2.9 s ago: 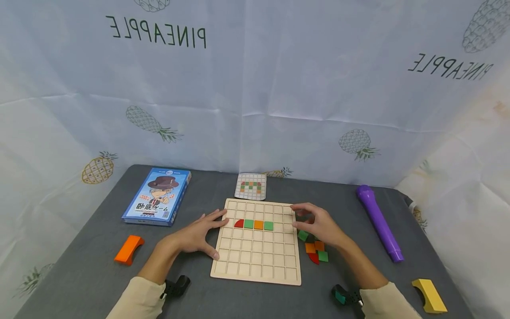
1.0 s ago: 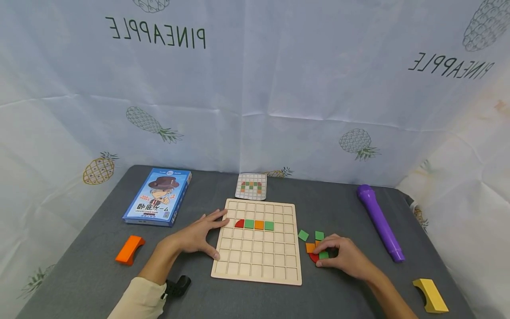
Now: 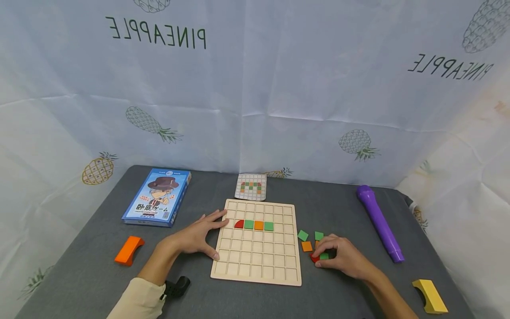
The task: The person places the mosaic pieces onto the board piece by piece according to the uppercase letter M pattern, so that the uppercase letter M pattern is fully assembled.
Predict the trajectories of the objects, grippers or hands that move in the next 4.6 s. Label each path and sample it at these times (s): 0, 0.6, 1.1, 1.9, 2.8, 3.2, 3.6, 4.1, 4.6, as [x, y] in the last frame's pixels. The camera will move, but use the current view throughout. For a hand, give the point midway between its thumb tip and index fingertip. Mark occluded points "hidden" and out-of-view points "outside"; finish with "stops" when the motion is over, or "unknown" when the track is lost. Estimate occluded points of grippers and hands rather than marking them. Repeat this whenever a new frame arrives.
red quarter-circle mosaic tile: [315, 258] [316, 257] [318, 250] [315, 236] [312, 229] [306, 227] [298, 227] [288, 228] [283, 227]
right hand: [315, 265] [316, 266] [316, 259] [316, 238] [306, 237] [299, 231] [293, 230] [285, 233] [281, 232]

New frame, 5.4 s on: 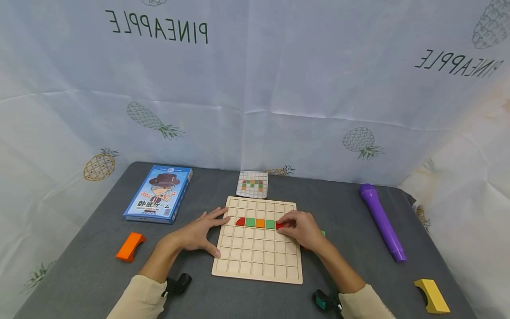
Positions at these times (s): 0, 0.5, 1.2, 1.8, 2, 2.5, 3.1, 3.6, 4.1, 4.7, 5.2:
right hand: [277, 231] [277, 231] [277, 230] [278, 231] [281, 229] [294, 231] [303, 235] [302, 237] stops

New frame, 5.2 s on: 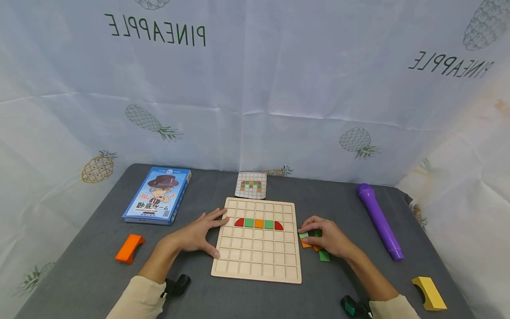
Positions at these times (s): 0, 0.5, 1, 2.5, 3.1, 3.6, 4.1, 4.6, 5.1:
green square mosaic tile: [304, 235] [303, 235] [304, 235] [281, 230] [257, 231] [241, 233] [239, 233] stops
right hand: [302, 240] [302, 240] [302, 240] [280, 234] [255, 235] [239, 237] stops

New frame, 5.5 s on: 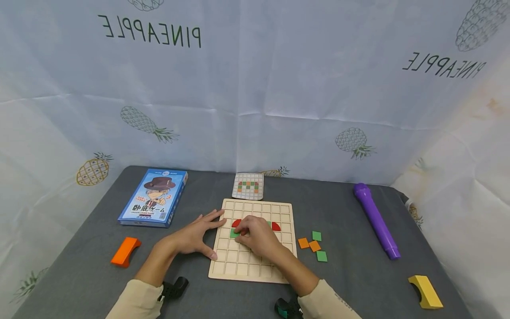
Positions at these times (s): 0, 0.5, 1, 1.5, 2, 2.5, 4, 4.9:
right hand: [233, 239] [234, 240] [236, 239] [248, 236] [274, 234] [291, 237] [301, 248] [302, 244]

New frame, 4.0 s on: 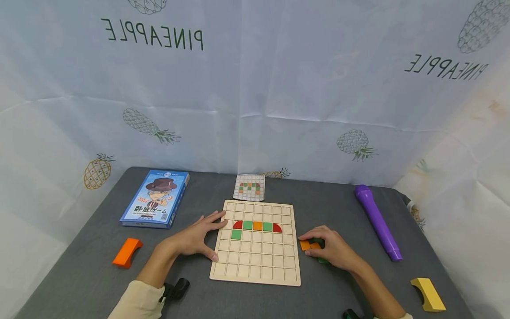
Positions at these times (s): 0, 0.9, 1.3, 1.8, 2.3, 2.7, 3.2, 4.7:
orange square mosaic tile: [305, 245] [307, 242] [303, 240] [289, 241] [267, 243] [252, 246] [242, 246] [235, 244]
right hand: [303, 250] [304, 246] [300, 244] [285, 246] [265, 247] [250, 251] [241, 250] [234, 251]

